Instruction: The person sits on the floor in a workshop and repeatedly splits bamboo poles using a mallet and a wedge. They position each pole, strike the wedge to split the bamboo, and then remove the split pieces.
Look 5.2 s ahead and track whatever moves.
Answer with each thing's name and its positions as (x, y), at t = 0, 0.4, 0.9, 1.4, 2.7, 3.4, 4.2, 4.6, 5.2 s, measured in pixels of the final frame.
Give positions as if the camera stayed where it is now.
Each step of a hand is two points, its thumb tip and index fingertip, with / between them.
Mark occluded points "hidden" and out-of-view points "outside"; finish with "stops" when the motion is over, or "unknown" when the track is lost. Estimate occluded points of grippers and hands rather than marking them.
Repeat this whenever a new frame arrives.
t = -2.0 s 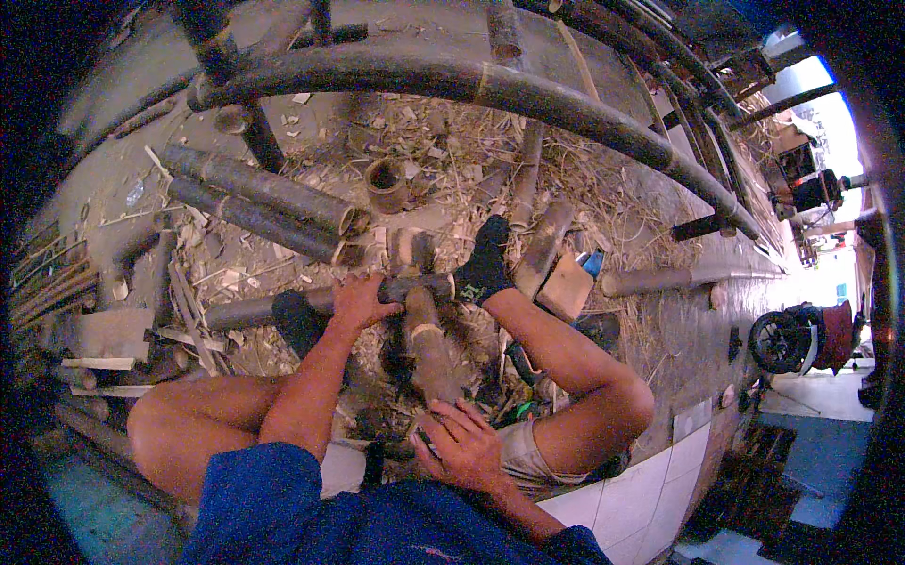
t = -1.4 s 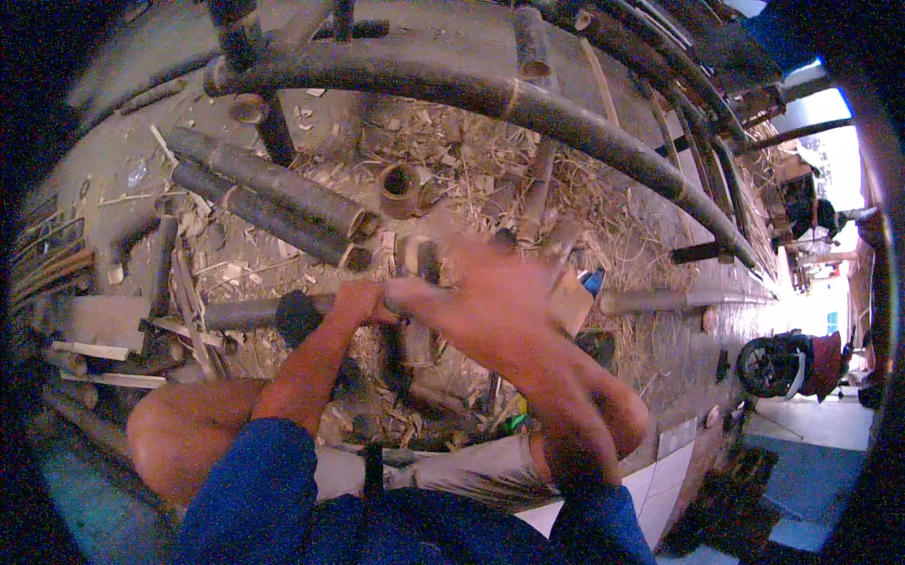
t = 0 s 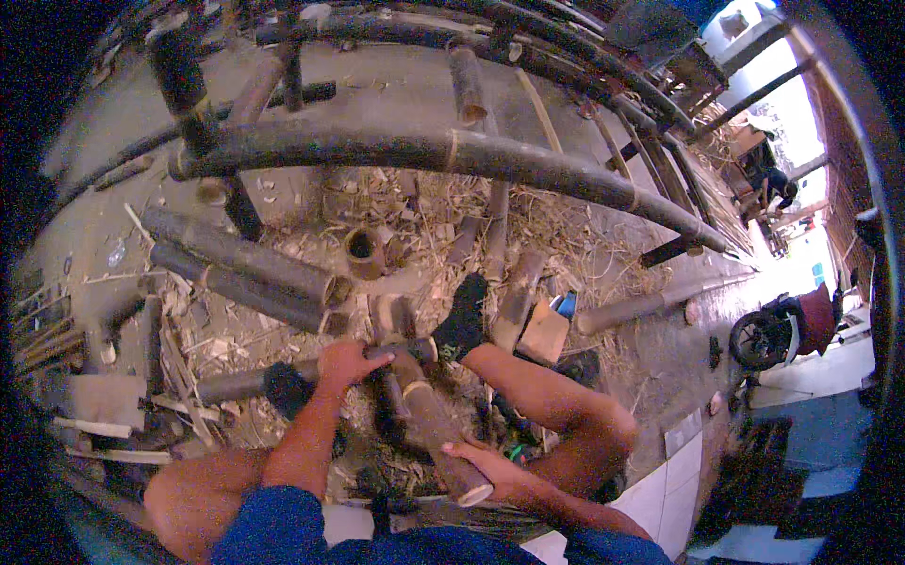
short bamboo tube: (436, 427) (436, 418) (414, 409) (550, 349) (543, 294) stops
carving knife: hidden hidden hidden hidden (405, 380) (392, 395) (413, 379) (422, 371) (412, 370)
left hand: (393, 357)/(362, 350) (388, 354)/(357, 347) (382, 354)/(351, 341) (390, 363)/(360, 343) (392, 367)/(371, 336) (396, 364)/(369, 340) (407, 366)/(371, 333) (413, 366)/(368, 335) (377, 345)/(344, 325)
right hand: (445, 447)/(437, 453) (439, 441)/(427, 451) (427, 443)/(416, 449) (546, 375)/(549, 365) (404, 387)/(399, 394) (389, 393)/(389, 398) (411, 384)/(401, 398) (418, 375)/(422, 390) (412, 379)/(432, 383)

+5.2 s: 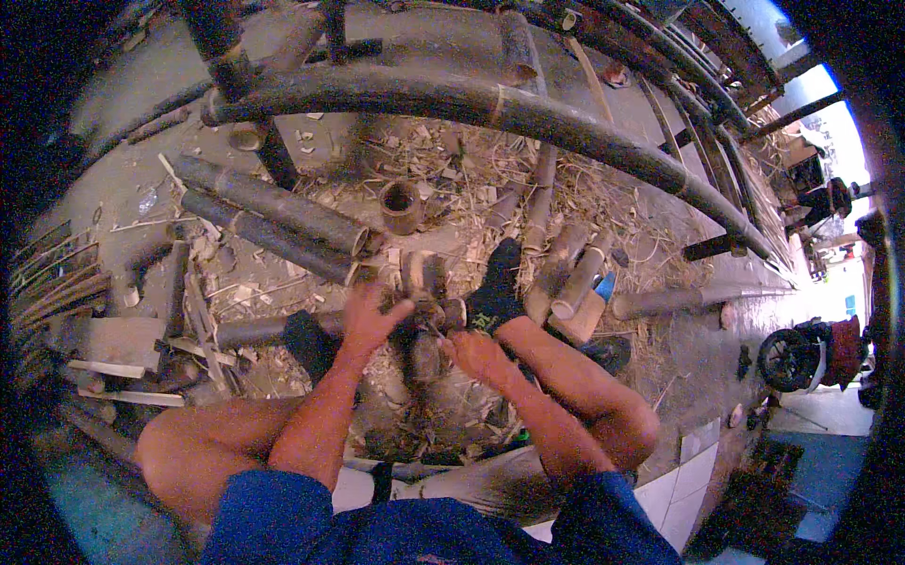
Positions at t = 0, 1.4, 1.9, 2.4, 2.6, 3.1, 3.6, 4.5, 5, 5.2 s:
bamboo tube with pale trimmed end: (540, 201) (540, 201) (540, 201) (540, 201) (545, 211) (525, 318) (502, 273) (452, 311) (427, 281) (395, 259)
carving knife: (437, 336) (452, 365) (474, 403) (474, 403) (474, 403) (474, 403) hidden hidden hidden (456, 385)
left hand: (404, 306)/(372, 284) (383, 327)/(395, 285) (396, 337)/(392, 298) (403, 332)/(401, 301) (403, 336)/(399, 301) (416, 332)/(409, 282) (506, 318)/(489, 280) (471, 298)/(457, 291) (446, 279)/(414, 264) (416, 257)/(389, 244)
right hand: (436, 346)/(456, 353) (410, 370)/(444, 356) (478, 293)/(491, 302) (549, 266)/(557, 259) (533, 262)/(532, 255) (578, 362)/(543, 360) (473, 360)/(503, 327) (445, 380)/(439, 376) (432, 395)/(454, 372) (452, 405)/(472, 377)

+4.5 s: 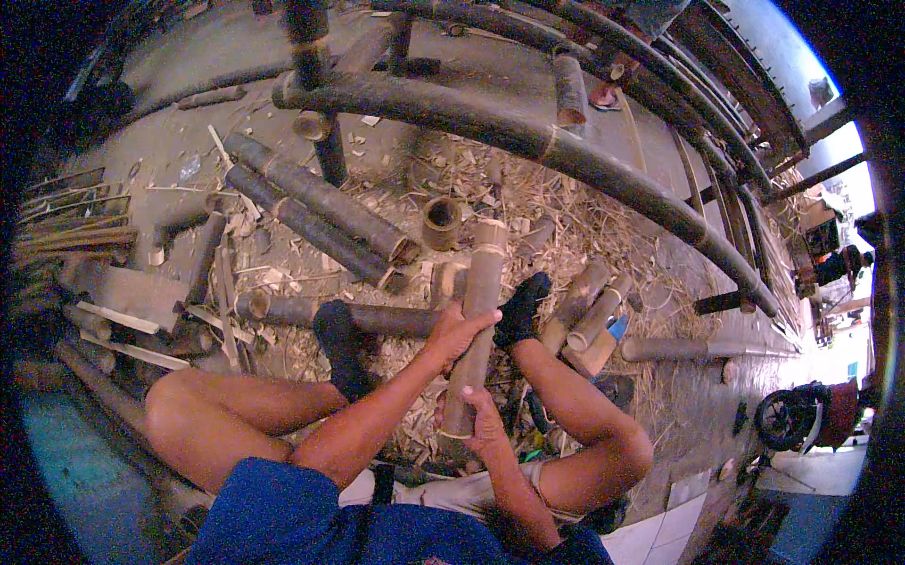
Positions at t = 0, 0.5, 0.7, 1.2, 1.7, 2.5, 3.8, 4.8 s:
bamboo tube with pale trimmed end: (475, 328) (455, 297) (429, 271) (430, 233) (455, 248) (472, 239) (510, 236) (510, 236)
carving knife: hidden hidden (464, 401) (472, 394) (481, 380) (432, 398) (435, 405) (433, 390)
left hand: (497, 317)/(483, 310) (475, 296)/(446, 278) (452, 271)/(426, 255) (464, 248)/(436, 228) (486, 274)/(464, 245) (492, 271)/(470, 237) (409, 348)/(420, 312) (466, 361)/(464, 331)
right hand: (460, 392)/(452, 388) (442, 407)/(465, 388) (457, 421)/(480, 397) (466, 418)/(489, 406) (470, 392)/(474, 388) (418, 405)/(425, 400) (436, 417)/(440, 415) (432, 407)/(440, 391)

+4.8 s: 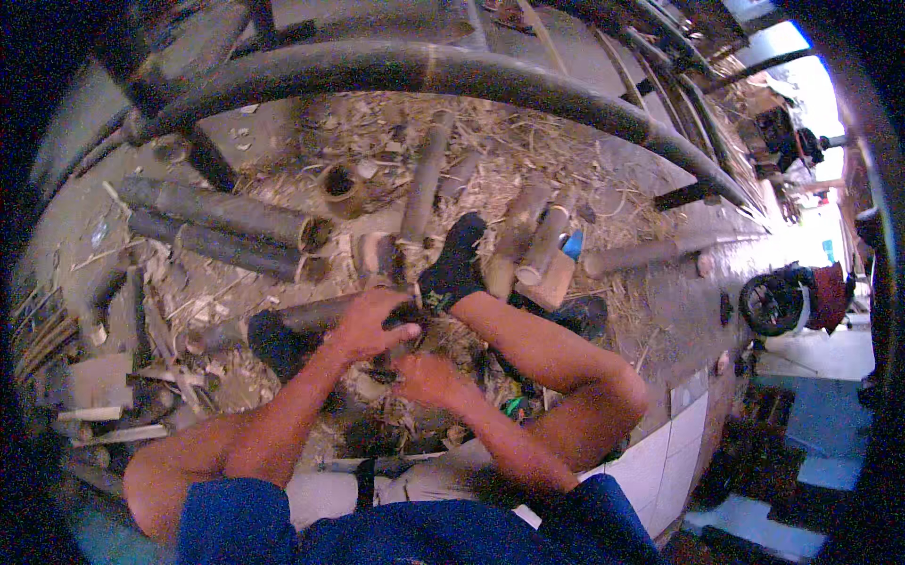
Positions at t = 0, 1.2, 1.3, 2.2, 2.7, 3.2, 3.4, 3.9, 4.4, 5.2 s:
thick wooden club mallet: (518, 233) (525, 241) (526, 236) (673, 313) (623, 288) (671, 310) (669, 290) (744, 301) (682, 297) (600, 280)
wooden-handled chisel wedge: hidden (324, 163) (316, 160) (475, 296) (471, 289) (470, 287) (468, 281) (464, 279) (460, 280) (455, 284)
left hand: (412, 331)/(402, 297) (344, 165)/(313, 172) (335, 163)/(305, 173) (485, 311)/(470, 286) (478, 303)/(462, 278) (478, 303)/(461, 279) (476, 300)/(457, 277) (469, 300)/(451, 276) (464, 300)/(449, 277) (460, 302)/(443, 284)
right hand: (394, 387)/(398, 366) (497, 267)/(528, 235) (505, 262)/(536, 231) (611, 384)/(643, 368) (585, 385)/(614, 364) (610, 372)/(648, 360) (625, 354)/(663, 346) (604, 329)/(630, 298) (586, 368)/(611, 337) (569, 364)/(598, 331)

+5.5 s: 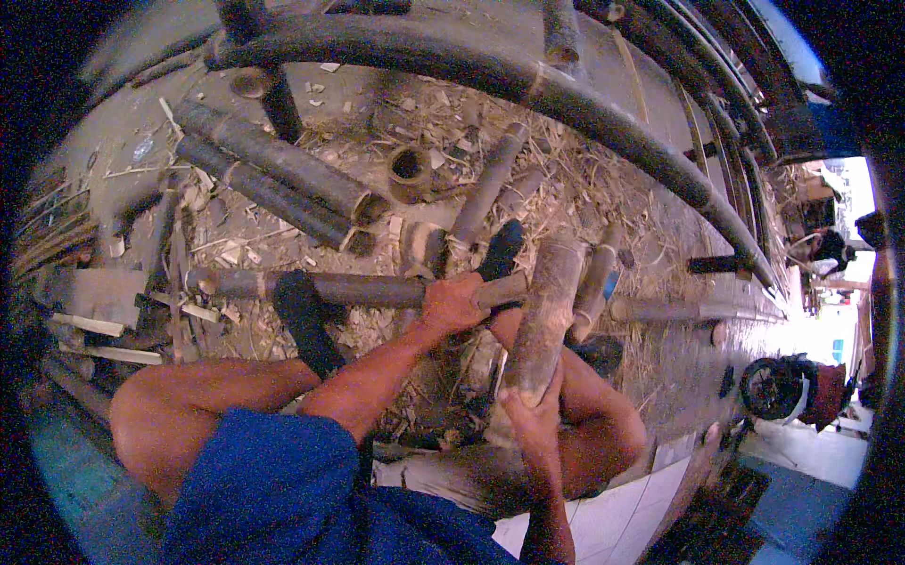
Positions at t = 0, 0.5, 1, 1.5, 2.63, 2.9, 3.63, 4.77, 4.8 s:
thick wooden club mallet: (544, 319) (543, 333) (563, 350) (653, 336) (624, 319) (579, 306) (573, 275) (485, 321) (485, 321)
wooden-handled chisel wedge: (489, 294) (485, 293) (509, 299) (508, 296) (418, 170) (346, 140) (334, 175) (356, 272) (357, 271)
left hand: (489, 310)/(478, 288) (481, 309)/(471, 291) (505, 313)/(495, 293) (508, 313)/(496, 291) (446, 174)/(416, 170) (367, 130)/(339, 145) (362, 177)/(349, 175) (368, 264)/(363, 266) (373, 265)/(367, 267)
right hand: (564, 399)/(603, 375) (524, 404)/(559, 375) (552, 397)/(562, 381) (603, 411)/(623, 403) (562, 391)/(590, 375) (534, 379)/(561, 353) (510, 375)/(530, 340) (456, 418)/(502, 371) (456, 415)/(503, 368)

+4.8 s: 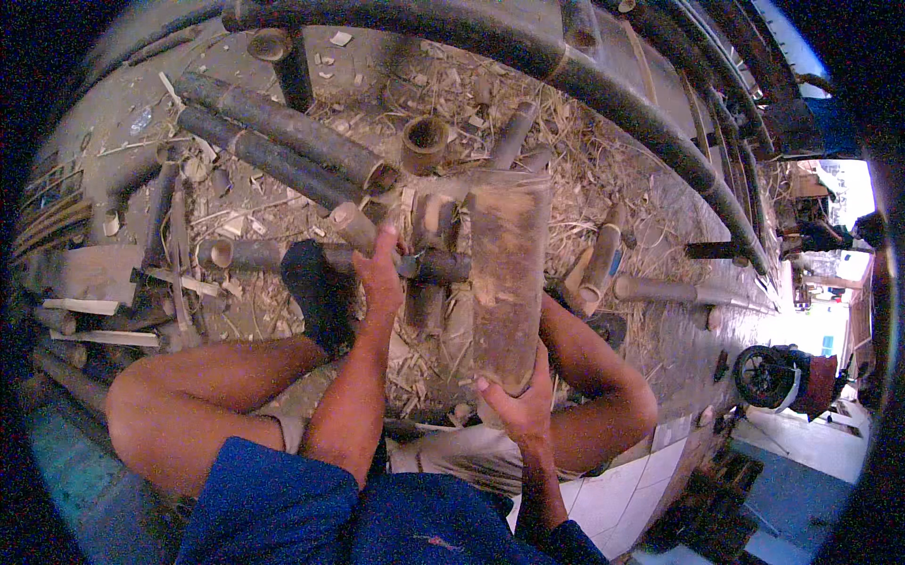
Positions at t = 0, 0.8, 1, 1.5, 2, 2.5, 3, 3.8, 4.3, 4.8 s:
thick wooden club mallet: (506, 282) (128, 116) (358, 226) (365, 215) (351, 205) (399, 194) (689, 313) (607, 313) (525, 261) (397, 163)
wooden-handled chisel wedge: (368, 237) (381, 259) (384, 263) (378, 254) (381, 249) (385, 245) (535, 281) (518, 267) (378, 200) (394, 235)
left hand: (386, 230)/(377, 233) (398, 238)/(386, 229) (400, 235)/(387, 225) (400, 240)/(387, 225) (409, 247)/(392, 231) (425, 245)/(412, 235) (533, 303)/(528, 266) (508, 283)/(506, 256) (410, 195)/(396, 190) (406, 219)/(405, 211)
right hand: (479, 379)/(523, 331) (304, 232)/(253, 72) (405, 259)/(354, 153) (427, 261)/(371, 170) (426, 254)/(368, 165) (482, 272)/(456, 181) (608, 362)/(652, 343) (570, 357)/(595, 339) (512, 330)/(548, 286) (482, 279)/(498, 168)

